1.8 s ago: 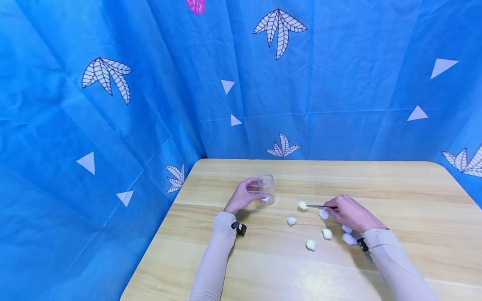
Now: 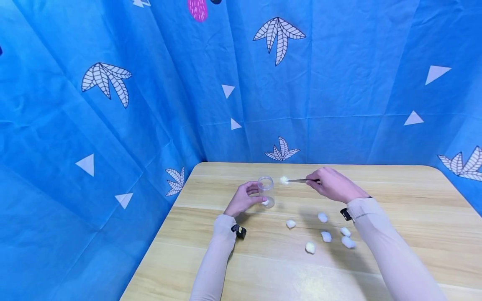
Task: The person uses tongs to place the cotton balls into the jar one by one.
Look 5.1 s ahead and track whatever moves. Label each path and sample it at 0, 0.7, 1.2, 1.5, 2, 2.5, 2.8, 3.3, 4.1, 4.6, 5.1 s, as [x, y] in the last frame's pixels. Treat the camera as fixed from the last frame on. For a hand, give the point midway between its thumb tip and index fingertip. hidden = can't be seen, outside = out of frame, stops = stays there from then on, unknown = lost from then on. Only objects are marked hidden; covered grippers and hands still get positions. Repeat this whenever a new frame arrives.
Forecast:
metal tongs: [302, 181] [296, 177] [289, 176] [286, 178] [284, 180] [284, 181] [283, 181] [284, 181] [289, 183] [299, 187] [311, 194]
white cotton ball: [284, 180] [278, 177] [272, 176] [269, 178] [267, 181] [267, 183] [267, 183] [271, 200] stops
right hand: [304, 187] [297, 182] [291, 182] [288, 184] [287, 187] [287, 188] [287, 188] [287, 188] [293, 190] [301, 194] [314, 202]

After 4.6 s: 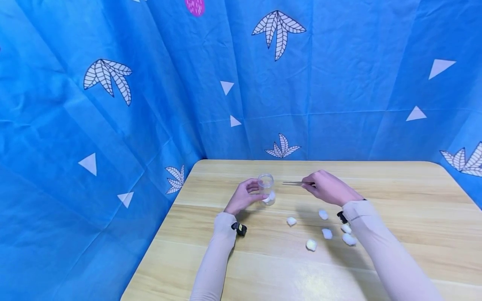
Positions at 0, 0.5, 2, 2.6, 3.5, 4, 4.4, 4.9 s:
metal tongs: [298, 184] [311, 191] [340, 206] [345, 211] [341, 216] stops
right hand: [301, 190] [313, 198] [339, 210] [343, 215] [342, 224] stops

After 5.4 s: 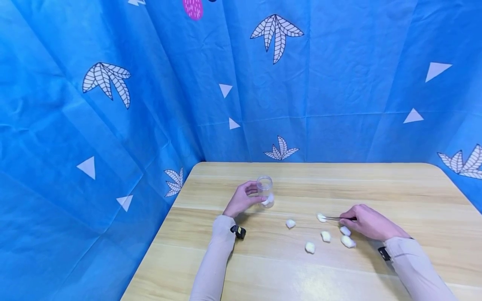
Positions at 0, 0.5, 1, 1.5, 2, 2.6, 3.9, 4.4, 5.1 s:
metal tongs: [340, 218] [338, 218] [338, 218] [339, 217] [339, 216] [339, 214] [336, 212] [330, 205] [319, 194]
white cotton ball: [322, 218] [321, 217] [320, 218] [319, 218] [320, 216] [319, 214] [317, 211] [311, 205] [300, 194]
right hand: [337, 226] [335, 224] [335, 224] [335, 222] [336, 220] [336, 218] [333, 215] [328, 208] [316, 198]

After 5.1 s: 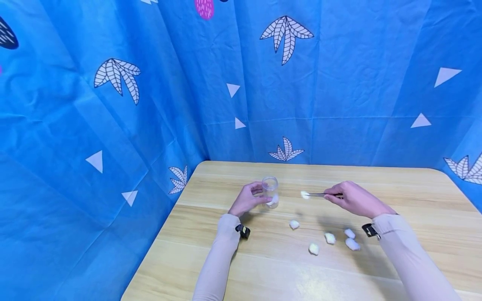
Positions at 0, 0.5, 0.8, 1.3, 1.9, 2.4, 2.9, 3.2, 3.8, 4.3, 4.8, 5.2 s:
metal tongs: [325, 195] [315, 185] [310, 180] [299, 175] [290, 176] [287, 177] [287, 178] [286, 178] [294, 179] [304, 185] [322, 194] [337, 202]
white cotton ball: [305, 195] [296, 186] [291, 180] [281, 175] [273, 178] [272, 179] [271, 185] [273, 198] hidden hidden hidden hidden
right hand: [322, 199] [313, 189] [307, 184] [296, 178] [287, 179] [286, 181] [285, 183] [285, 184] [294, 186] [304, 191] [321, 198] [336, 207]

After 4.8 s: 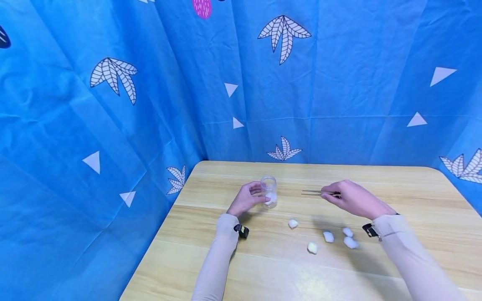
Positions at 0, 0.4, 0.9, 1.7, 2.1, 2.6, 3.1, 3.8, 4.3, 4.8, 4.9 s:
metal tongs: [320, 193] [335, 201] [354, 213] [368, 229] [369, 233] [369, 236] [368, 236] [371, 233] [369, 231] [366, 226] [366, 225]
white cotton ball: [348, 232] [348, 232] [348, 232] [348, 232] [348, 232] [348, 232] [346, 231] [347, 230] [346, 226] [343, 222] [343, 222]
right hand: [320, 197] [334, 206] [352, 216] [366, 234] [368, 238] [367, 241] [366, 241] [367, 237] [367, 234] [365, 229] [364, 228]

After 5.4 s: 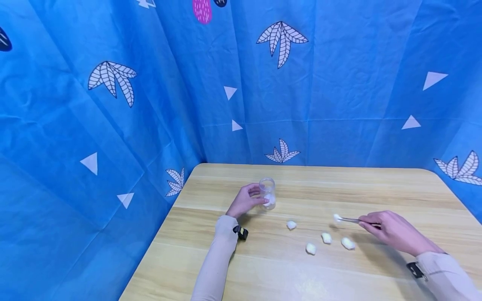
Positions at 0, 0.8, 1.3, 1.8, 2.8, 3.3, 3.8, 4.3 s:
metal tongs: [359, 222] [350, 211] [339, 203] [332, 197] [311, 187] [302, 183] [291, 182] [287, 184]
white cotton ball: [337, 218] [327, 208] [319, 200] [312, 195] [292, 186] [284, 182] [274, 181] [270, 183]
right hand: [357, 224] [347, 214] [338, 207] [330, 201] [310, 190] [300, 187] [289, 186] [285, 187]

